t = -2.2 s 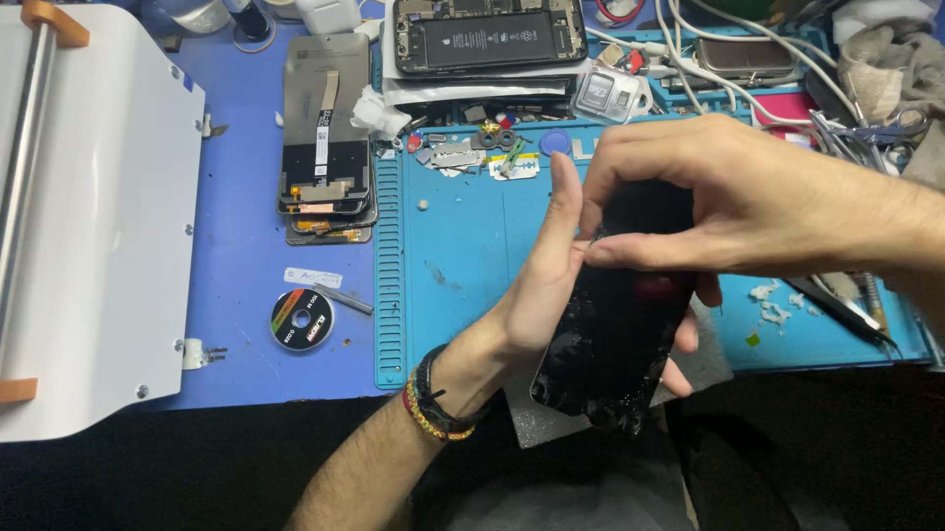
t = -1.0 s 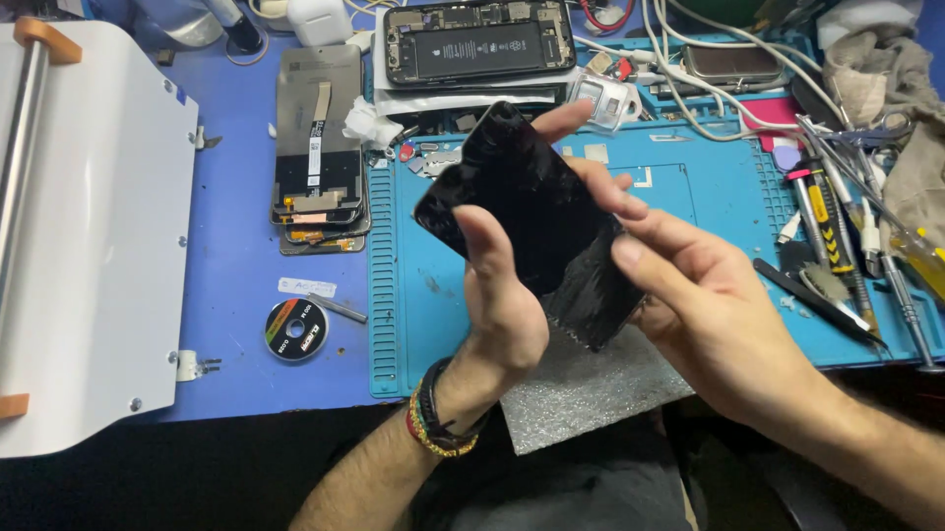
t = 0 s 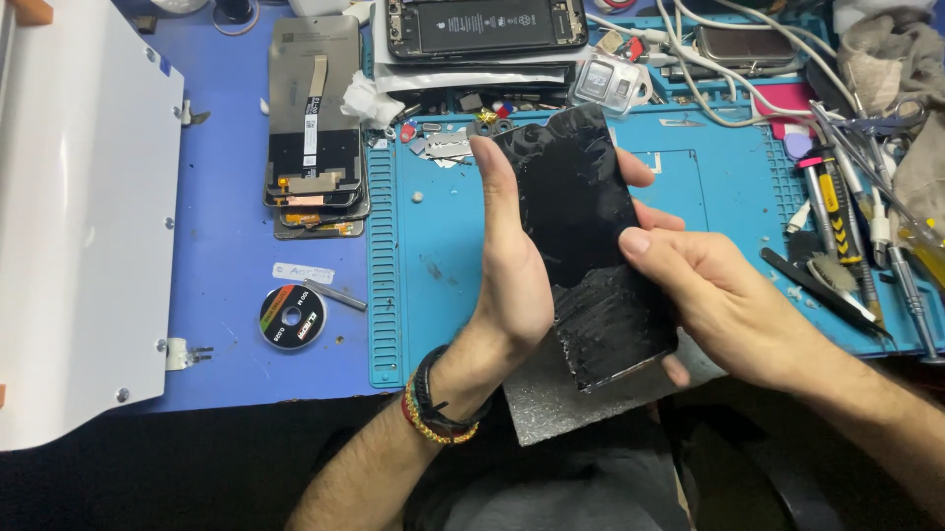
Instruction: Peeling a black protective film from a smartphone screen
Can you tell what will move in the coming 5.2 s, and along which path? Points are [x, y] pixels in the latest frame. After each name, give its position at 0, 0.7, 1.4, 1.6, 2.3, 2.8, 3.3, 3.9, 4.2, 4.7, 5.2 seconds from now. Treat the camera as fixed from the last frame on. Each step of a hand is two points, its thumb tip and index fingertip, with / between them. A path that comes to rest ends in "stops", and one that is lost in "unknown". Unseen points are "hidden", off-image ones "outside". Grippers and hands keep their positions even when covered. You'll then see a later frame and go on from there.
left hand: [469, 141]/[644, 181] [482, 138]/[657, 192] [491, 139]/[662, 197] [486, 142]/[656, 192] [486, 138]/[652, 192] [473, 138]/[637, 180] [484, 150]/[629, 172] [515, 145]/[623, 170] [532, 158]/[634, 175] [547, 162]/[632, 171] [530, 160]/[618, 172]
right hand: [625, 233]/[656, 349] [649, 260]/[633, 318] [645, 274]/[667, 320] [634, 259]/[670, 317] [655, 290]/[663, 321] [654, 280]/[649, 322] [651, 275]/[666, 310] [661, 249]/[669, 297] [649, 244]/[683, 295] [652, 239]/[669, 302] [646, 256]/[590, 264]

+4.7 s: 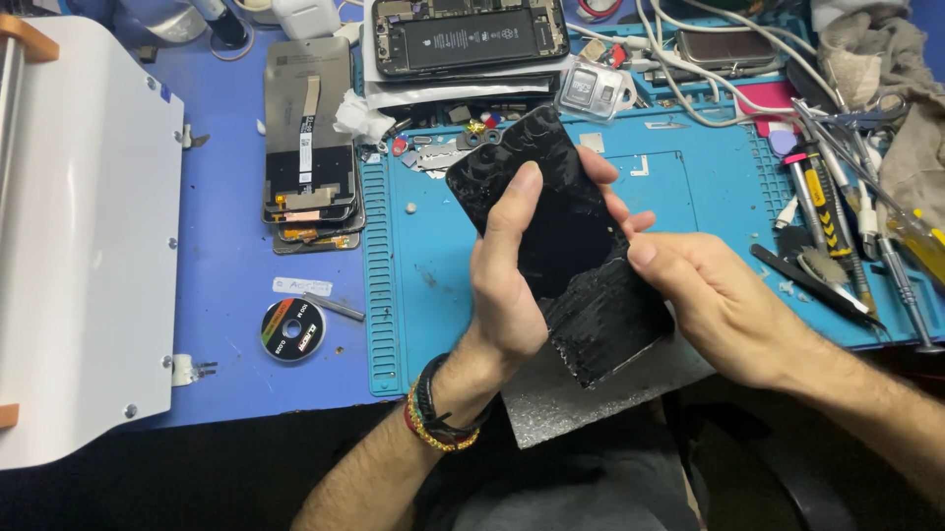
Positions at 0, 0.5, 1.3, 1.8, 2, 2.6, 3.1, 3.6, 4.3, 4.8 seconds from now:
left hand: [528, 171]/[610, 176] [511, 169]/[597, 178] [516, 171]/[601, 178] [511, 165]/[600, 180] [512, 164]/[603, 176] [508, 159]/[597, 178] [536, 166]/[612, 188] [549, 168]/[619, 197] [518, 153]/[612, 181] [532, 157]/[621, 185]
right hand: [638, 241]/[659, 301] [634, 257]/[580, 267] [630, 243]/[640, 294] [654, 237]/[623, 300] [628, 250]/[628, 308] [630, 290]/[638, 276] [641, 281]/[637, 260] [632, 279]/[663, 278] [690, 252]/[687, 247] [801, 281]/[870, 316]

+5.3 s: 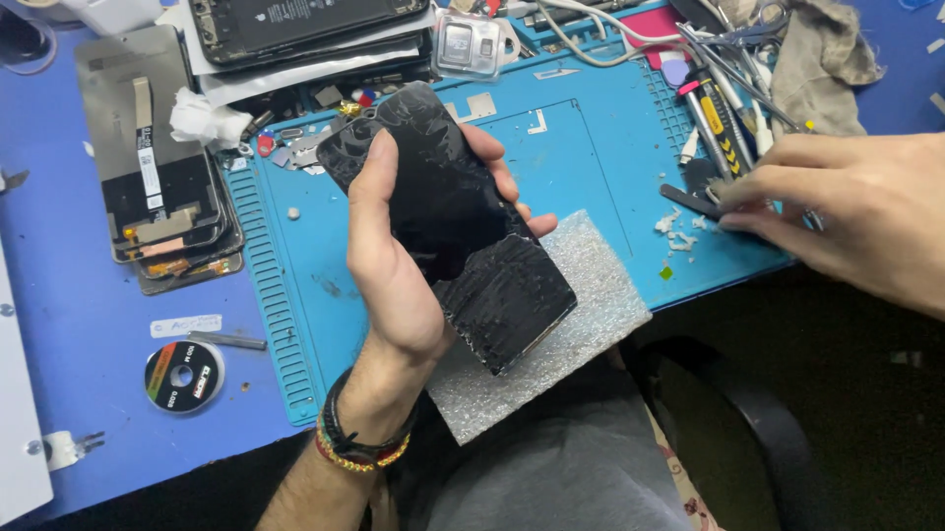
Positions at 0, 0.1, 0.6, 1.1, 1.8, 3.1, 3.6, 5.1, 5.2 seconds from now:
black smartphone screen panel: [455, 227] [458, 227] [415, 216] [407, 220] [414, 226] [425, 221] [434, 228] [457, 198] [456, 197]
left hand: [387, 141]/[499, 152] [384, 136]/[496, 149] [304, 163]/[422, 134] [304, 175]/[411, 137] [303, 178]/[404, 137] [274, 149]/[431, 131] [279, 154]/[449, 144] [361, 133]/[486, 200] [358, 129]/[478, 217]
right hand: [725, 214]/[718, 203] [695, 220]/[722, 214] [485, 193]/[487, 248] [483, 196]/[441, 226] [486, 216]/[432, 203] [514, 195]/[441, 201] [523, 234]/[503, 223] [541, 221]/[534, 203] [540, 218]/[543, 210]

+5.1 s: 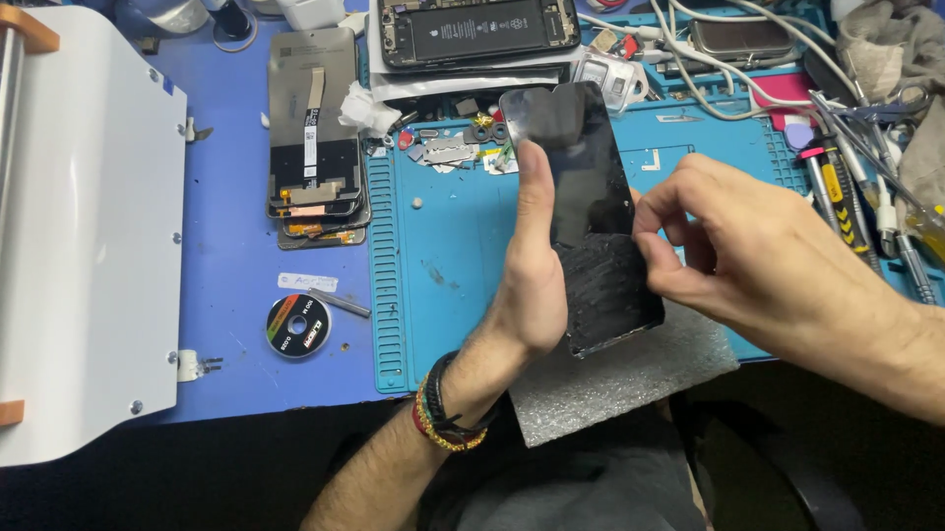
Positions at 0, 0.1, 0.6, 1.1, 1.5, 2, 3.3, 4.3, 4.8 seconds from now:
black smartphone screen panel: [589, 218] [588, 217] [591, 219] [594, 216] [591, 219] [598, 221] [592, 216] [599, 226] [611, 223]
left hand: [529, 147]/[632, 224] [528, 143]/[618, 238] [515, 152]/[646, 227] [533, 156]/[667, 230] [530, 160]/[658, 233] [536, 155]/[631, 146] [539, 163]/[613, 140] [527, 165]/[685, 254] [581, 170]/[585, 97]
right hand: [656, 254]/[654, 236] [656, 250]/[661, 244] [674, 222]/[650, 243] [638, 250]/[640, 223] [659, 235]/[639, 235] [650, 250]/[658, 250] [630, 250]/[658, 250] [659, 246]/[625, 248] [640, 266]/[649, 257]

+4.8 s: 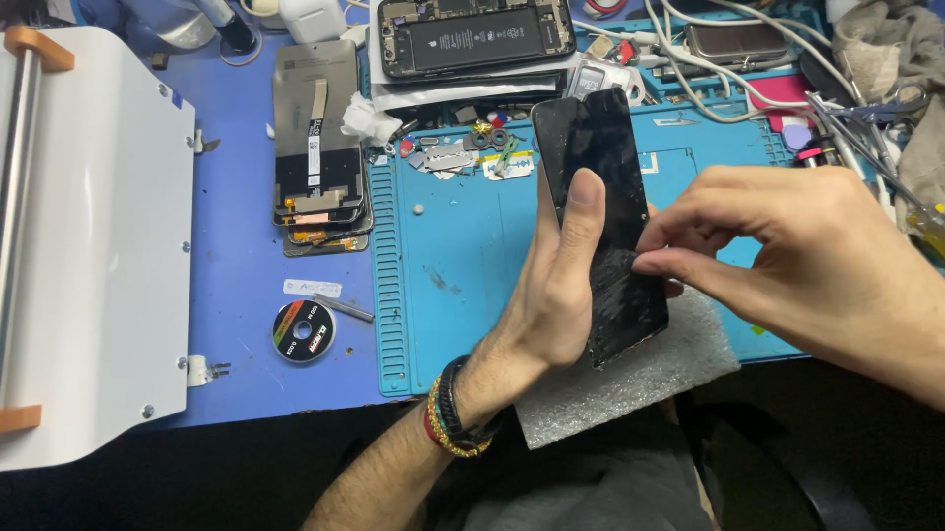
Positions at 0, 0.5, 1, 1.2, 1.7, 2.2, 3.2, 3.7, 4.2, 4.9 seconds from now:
black smartphone screen panel: [608, 227] [603, 224] [608, 226] [599, 220] stops
left hand: [575, 177]/[581, 104] [553, 161]/[658, 195] [569, 175]/[573, 104] [566, 176]/[543, 97] [557, 173]/[637, 227] [565, 184]/[542, 102] [531, 156]/[640, 189] [531, 182]/[583, 139] [506, 169]/[627, 249] [540, 191]/[609, 174]
right hand: [639, 269]/[648, 260] [682, 240]/[679, 245] [630, 292]/[631, 229] [617, 265]/[633, 258] [651, 227]/[658, 235] [623, 272]/[645, 249] [653, 232]/[679, 225] [603, 271]/[622, 271] [657, 222]/[674, 227] [611, 270]/[629, 272]

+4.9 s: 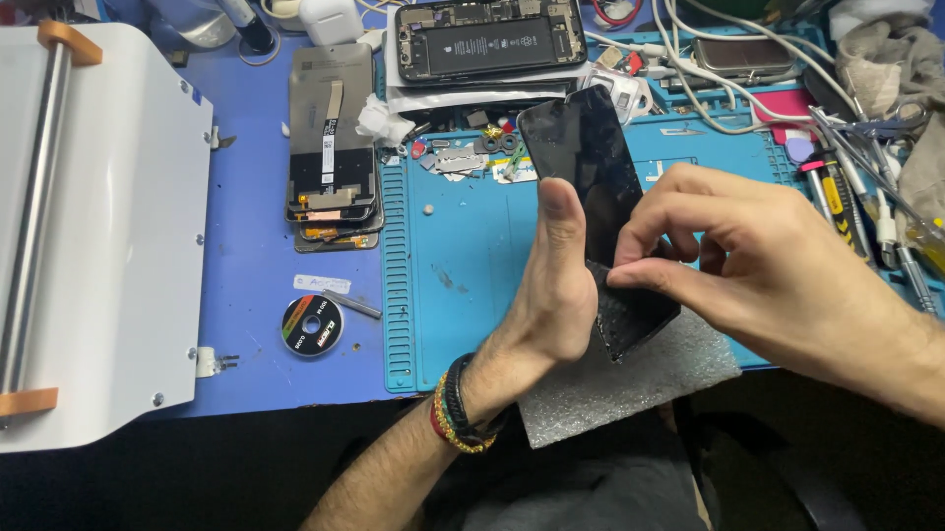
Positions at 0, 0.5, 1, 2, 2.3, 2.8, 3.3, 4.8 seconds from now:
black smartphone screen panel: [602, 223] [596, 222] [602, 224] [583, 209] [574, 206] [566, 209] [586, 216] [627, 246]
left hand: [552, 193]/[616, 180] [524, 177]/[658, 214] [549, 203]/[594, 238] [545, 206]/[594, 125] [528, 241]/[579, 110] [511, 213]/[580, 108] [543, 225]/[599, 123] [576, 187]/[668, 162]
right hand: [617, 272]/[635, 275] [656, 237]/[657, 240] [605, 309]/[616, 258] [613, 305]/[606, 251] [609, 282]/[614, 274] [635, 255]/[635, 261] [600, 298]/[615, 288] [619, 309]/[621, 299]

